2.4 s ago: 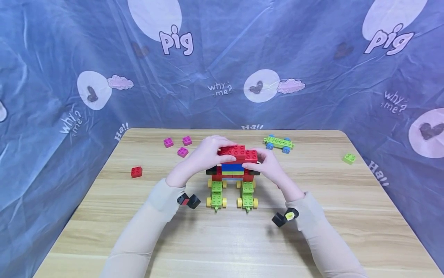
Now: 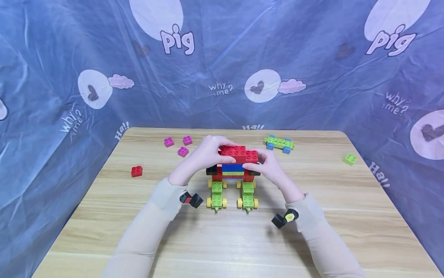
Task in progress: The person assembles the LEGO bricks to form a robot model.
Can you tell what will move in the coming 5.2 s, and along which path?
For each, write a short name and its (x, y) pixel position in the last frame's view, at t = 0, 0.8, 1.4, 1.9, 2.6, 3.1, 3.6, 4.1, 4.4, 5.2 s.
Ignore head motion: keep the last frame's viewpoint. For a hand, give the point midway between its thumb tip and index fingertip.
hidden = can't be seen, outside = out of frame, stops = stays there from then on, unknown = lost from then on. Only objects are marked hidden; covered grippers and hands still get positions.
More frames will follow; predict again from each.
left hand: (242, 153) (242, 153) (241, 154) (236, 148) (203, 137) (192, 141) (188, 148) stops
right hand: (248, 160) (248, 159) (248, 160) (249, 156) (241, 143) (231, 148) stops

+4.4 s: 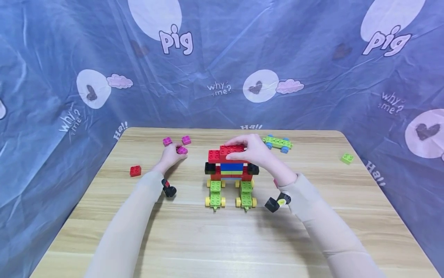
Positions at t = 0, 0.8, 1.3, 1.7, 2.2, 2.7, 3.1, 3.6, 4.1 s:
pink square brick: (182, 151) (182, 149) (188, 143) (194, 141) (201, 145) (205, 150) stops
left hand: (187, 150) (188, 148) (193, 141) (201, 140) (210, 145) (214, 150) stops

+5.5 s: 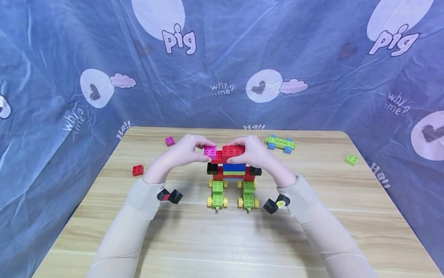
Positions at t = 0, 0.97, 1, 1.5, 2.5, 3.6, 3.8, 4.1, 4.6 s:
left hand: (217, 153) (217, 153) (217, 153) (217, 153) (194, 130) (174, 134) (174, 135) (174, 137) (174, 140)
right hand: (230, 154) (231, 154) (231, 154) (230, 153) (224, 142) (216, 152) stops

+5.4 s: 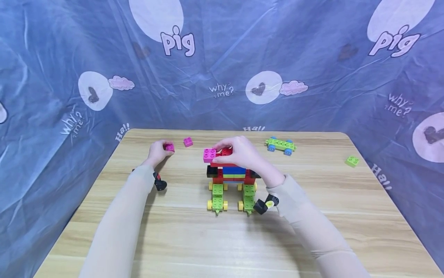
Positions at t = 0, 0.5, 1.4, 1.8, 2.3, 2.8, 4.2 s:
pink square brick: (169, 148) (170, 147) (183, 136) (191, 136) (197, 145) (199, 147) (202, 149)
left hand: (175, 148) (175, 147) (190, 136) (198, 136) (205, 146) (207, 149) (210, 151)

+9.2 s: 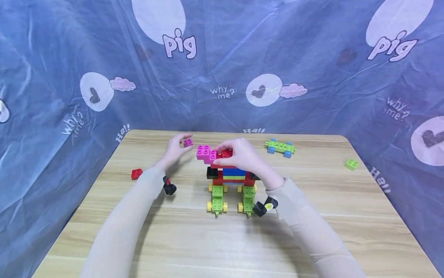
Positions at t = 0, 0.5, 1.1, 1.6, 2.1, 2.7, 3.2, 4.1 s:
pink square brick: (187, 143) (188, 143) (189, 144) (188, 145) (187, 148) (189, 138) (194, 132) (206, 122)
left hand: (195, 140) (194, 142) (193, 145) (192, 147) (192, 148) (194, 139) (198, 131) (211, 121)

